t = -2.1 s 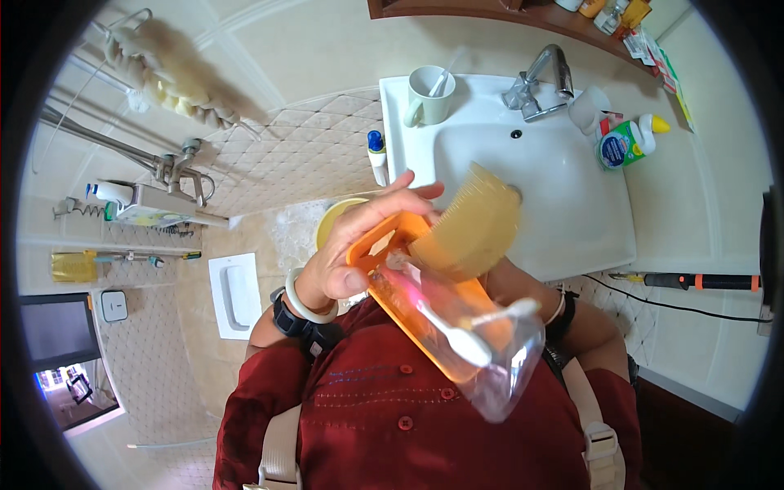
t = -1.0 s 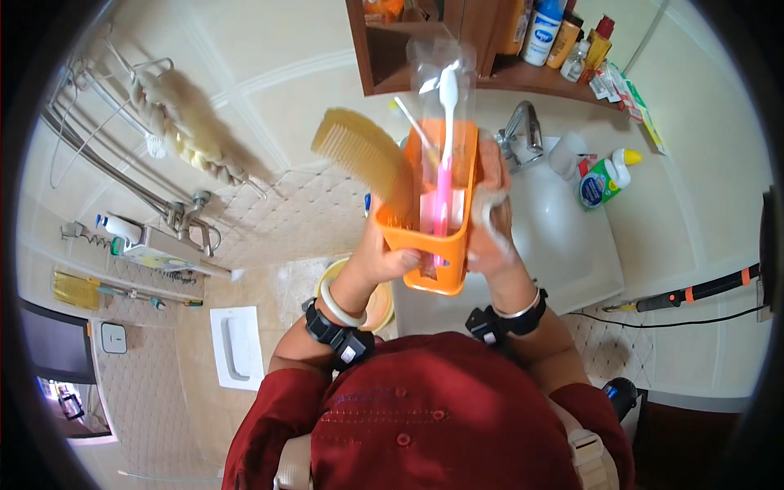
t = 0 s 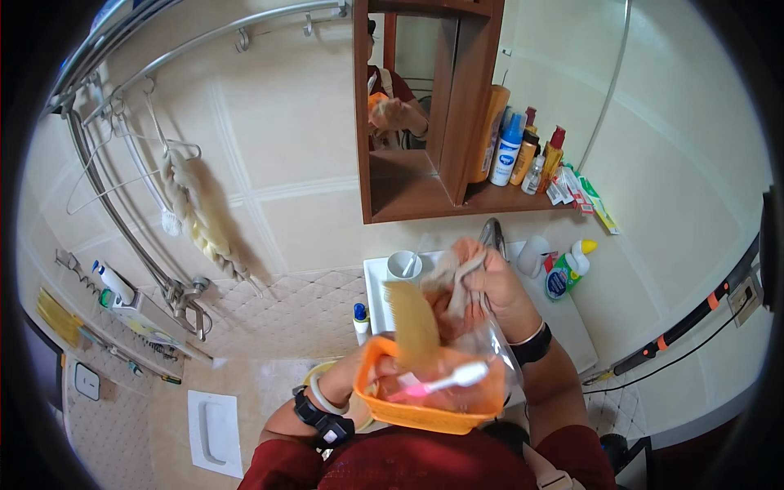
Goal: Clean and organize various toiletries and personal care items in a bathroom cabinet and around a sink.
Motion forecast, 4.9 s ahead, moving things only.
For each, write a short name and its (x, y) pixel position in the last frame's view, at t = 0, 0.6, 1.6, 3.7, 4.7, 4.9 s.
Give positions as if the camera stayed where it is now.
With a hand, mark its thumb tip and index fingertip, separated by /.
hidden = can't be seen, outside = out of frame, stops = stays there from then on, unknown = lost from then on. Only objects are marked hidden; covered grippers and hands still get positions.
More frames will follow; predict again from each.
orange plastic basket with comb and toothbrushes: (429, 390) (364, 342) (312, 345) (379, 314) (386, 276) (387, 279)
pink and beige cleaning cloth: (453, 284) (419, 188) (381, 124) (397, 179) (411, 172) (430, 189)
left hand: (402, 368)/(430, 350) (335, 317)/(368, 298) (278, 333)/(306, 318) (363, 305)/(375, 287) (368, 265)/(378, 258) (372, 269)/(383, 258)
right hand: (467, 281)/(450, 256) (432, 186)/(432, 157) (362, 118)/(379, 90) (395, 178)/(390, 166) (415, 212)/(399, 203) (436, 201)/(416, 189)

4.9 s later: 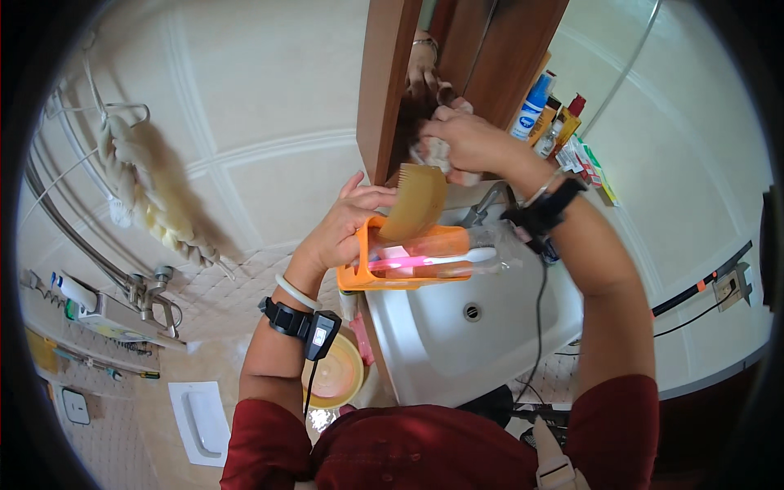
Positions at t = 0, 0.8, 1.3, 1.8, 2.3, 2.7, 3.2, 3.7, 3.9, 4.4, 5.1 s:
orange plastic basket with comb and toothbrushes: (402, 257) (401, 256) (407, 257) (406, 257) (408, 251) (410, 255) (467, 186) (454, 140) (450, 136) (448, 129) (434, 125)
pink and beige cleaning cloth: (441, 147) (457, 167) (442, 123) (436, 124) (427, 159) (517, 228) (470, 267) (459, 225) (457, 222) (427, 218) (451, 192)
left hand: (383, 246)/(393, 232) (375, 242)/(399, 216) (383, 237)/(401, 213) (383, 234)/(394, 209) (377, 228)/(387, 206) (381, 218)/(392, 199) (409, 195)/(413, 146) (416, 131)/(416, 92) (420, 145)/(411, 102) (393, 189)/(400, 158) (394, 150)/(353, 113)
right hand: (448, 161)/(423, 146) (466, 145)/(444, 130) (447, 127)/(438, 116) (447, 132)/(429, 116) (437, 162)/(425, 141) (511, 222)/(503, 202) (482, 255)/(475, 202) (472, 214)/(475, 155) (469, 217)/(474, 158) (438, 205)/(430, 152) (467, 187)/(475, 164)

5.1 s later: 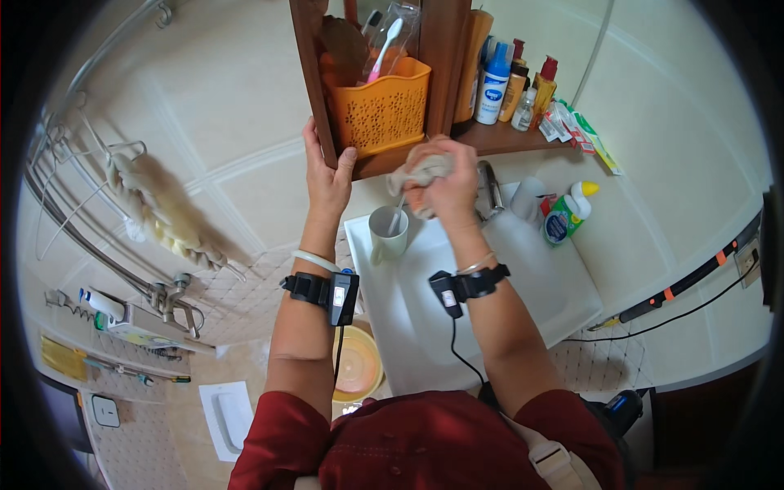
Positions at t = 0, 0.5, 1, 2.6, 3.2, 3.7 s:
pink and beige cleaning cloth: (421, 178) (433, 178) (338, 260) (345, 112) (351, 272) (569, 256)
left hand: (354, 145)/(314, 117) (344, 146)/(317, 115) (308, 236)/(330, 212) (314, 95)/(322, 80) (327, 272)/(350, 252) (397, 335)/(403, 322)
right hand: (439, 171)/(441, 147) (443, 169)/(456, 152) (342, 243)/(336, 215) (434, 148)/(434, 147) (350, 282)/(351, 255) (566, 262)/(576, 252)

